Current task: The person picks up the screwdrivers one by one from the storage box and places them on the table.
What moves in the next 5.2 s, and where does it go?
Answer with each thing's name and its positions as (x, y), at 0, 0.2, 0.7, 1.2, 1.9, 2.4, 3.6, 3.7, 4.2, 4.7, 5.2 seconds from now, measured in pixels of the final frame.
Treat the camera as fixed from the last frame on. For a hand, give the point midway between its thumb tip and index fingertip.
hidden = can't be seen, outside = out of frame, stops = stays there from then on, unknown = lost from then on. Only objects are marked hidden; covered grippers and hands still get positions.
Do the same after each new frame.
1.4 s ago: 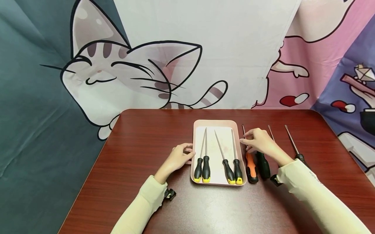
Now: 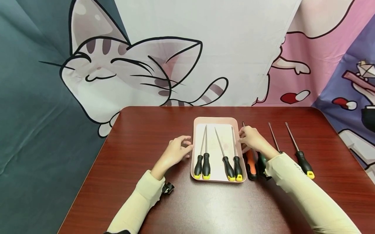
left hand: (192, 142) (193, 141) (203, 137) (213, 138) (225, 145) (225, 155) (230, 161) stops

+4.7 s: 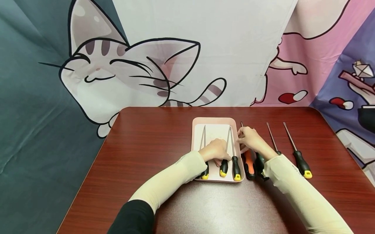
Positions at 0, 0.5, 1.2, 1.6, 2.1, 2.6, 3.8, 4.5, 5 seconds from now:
black and yellow screwdriver: (226, 153) (224, 154) (223, 154) (223, 152) (223, 152) (223, 150) (221, 145) (217, 142) (212, 140)
left hand: (228, 159) (226, 159) (225, 158) (225, 157) (224, 155) (225, 154) (223, 150) (218, 147) (213, 146)

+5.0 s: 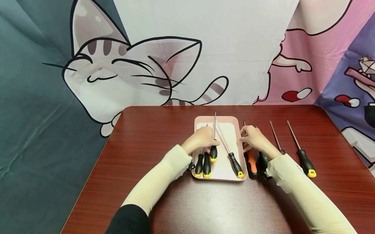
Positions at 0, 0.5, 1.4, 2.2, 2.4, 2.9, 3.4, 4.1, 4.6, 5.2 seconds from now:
black and yellow screwdriver: (214, 139) (210, 138) (202, 137) (195, 135) (193, 135) (189, 136) (187, 137) (184, 141) (184, 144) (183, 147)
left hand: (215, 145) (209, 142) (201, 143) (194, 141) (191, 142) (187, 142) (185, 144) (182, 148) (182, 152) (182, 154)

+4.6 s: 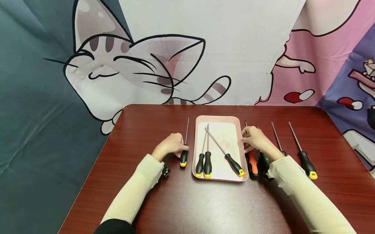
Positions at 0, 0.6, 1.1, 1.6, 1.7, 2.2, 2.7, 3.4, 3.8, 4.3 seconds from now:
left hand: (184, 151) (183, 153) (184, 153) (184, 153) (184, 153) (184, 150) (187, 145) (199, 142) (207, 143) (218, 147)

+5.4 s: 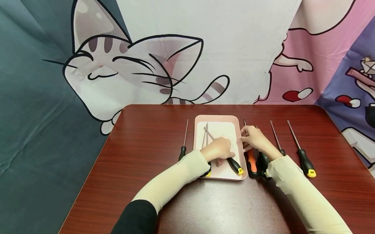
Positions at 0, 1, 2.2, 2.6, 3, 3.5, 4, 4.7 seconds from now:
black and yellow flathead screwdriver: (224, 153) (229, 152) (228, 151) (226, 150) (223, 149) (221, 146) (215, 143) (205, 137)
left hand: (231, 155) (233, 155) (230, 157) (227, 155) (223, 153) (220, 152) (213, 149) (204, 144)

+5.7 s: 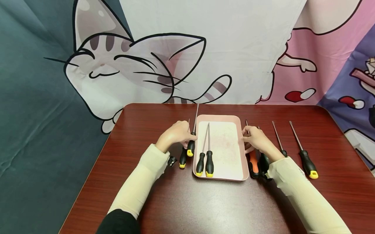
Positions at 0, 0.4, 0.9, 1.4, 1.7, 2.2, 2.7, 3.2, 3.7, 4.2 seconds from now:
black and yellow flathead screwdriver: (193, 133) (187, 132) (181, 133) (177, 134) (174, 135) (172, 137) (172, 140) stops
left hand: (191, 141) (184, 141) (179, 142) (174, 144) (172, 144) (169, 146) (169, 149) stops

